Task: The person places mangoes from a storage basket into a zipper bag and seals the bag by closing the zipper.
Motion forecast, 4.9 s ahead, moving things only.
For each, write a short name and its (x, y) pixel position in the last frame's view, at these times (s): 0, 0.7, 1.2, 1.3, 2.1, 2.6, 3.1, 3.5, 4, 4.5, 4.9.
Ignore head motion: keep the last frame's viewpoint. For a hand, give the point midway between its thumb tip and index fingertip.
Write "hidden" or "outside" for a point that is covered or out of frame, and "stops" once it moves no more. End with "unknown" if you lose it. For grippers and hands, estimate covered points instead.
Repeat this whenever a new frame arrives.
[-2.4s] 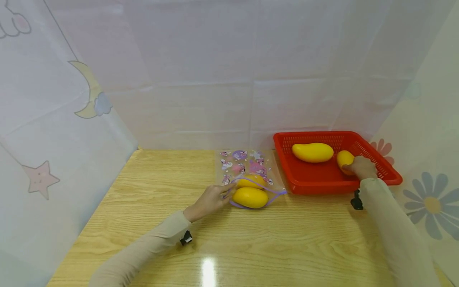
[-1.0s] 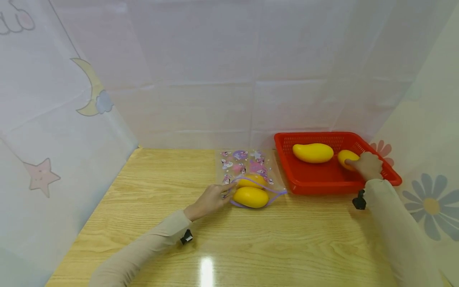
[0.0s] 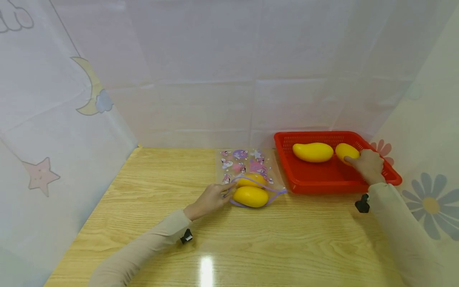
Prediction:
yellow mango: (349, 155) (345, 152) (345, 151) (345, 150) (340, 148) (339, 148) (336, 148) (332, 148) (329, 148) (325, 149) (322, 149)
right hand: (357, 159) (354, 158) (354, 156) (354, 156) (350, 153) (348, 153) (345, 153) (344, 153) (341, 152) (337, 152) (334, 152)

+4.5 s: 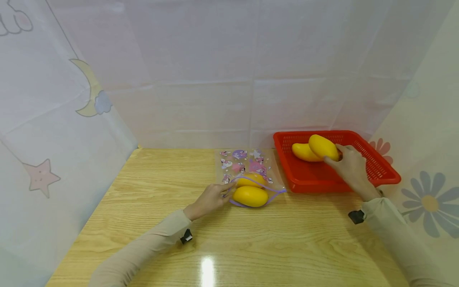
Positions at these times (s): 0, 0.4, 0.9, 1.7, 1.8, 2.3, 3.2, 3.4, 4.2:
yellow mango: (324, 148) (321, 149) (317, 149) (309, 151) (308, 151) (302, 153) (294, 158) (293, 160) (287, 164)
right hand: (336, 151) (333, 152) (329, 153) (322, 155) (321, 155) (315, 157) (308, 163) (307, 164) (302, 168)

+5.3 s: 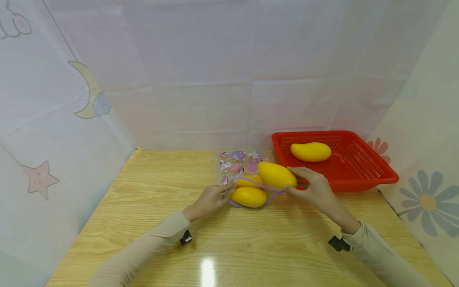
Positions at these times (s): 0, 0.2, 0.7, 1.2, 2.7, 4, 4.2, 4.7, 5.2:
yellow mango: (277, 175) (275, 178) (269, 187) (261, 198) (256, 206) (253, 202) stops
yellow mango: (250, 197) (250, 197) (250, 197) (250, 197) (248, 195) (248, 189) (248, 189) stops
right hand: (292, 179) (290, 181) (284, 189) (276, 198) (270, 206) (266, 203) stops

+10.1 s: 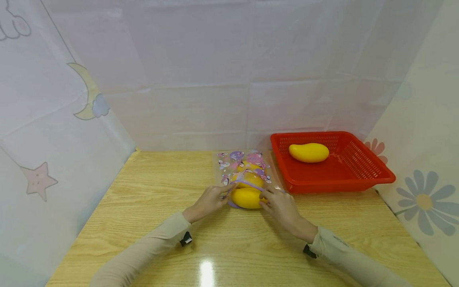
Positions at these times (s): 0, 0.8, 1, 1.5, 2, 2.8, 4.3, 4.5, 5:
right hand: (265, 203) (267, 198) (268, 197) (271, 194) (281, 185) (289, 178) (307, 163) (309, 162) (313, 160)

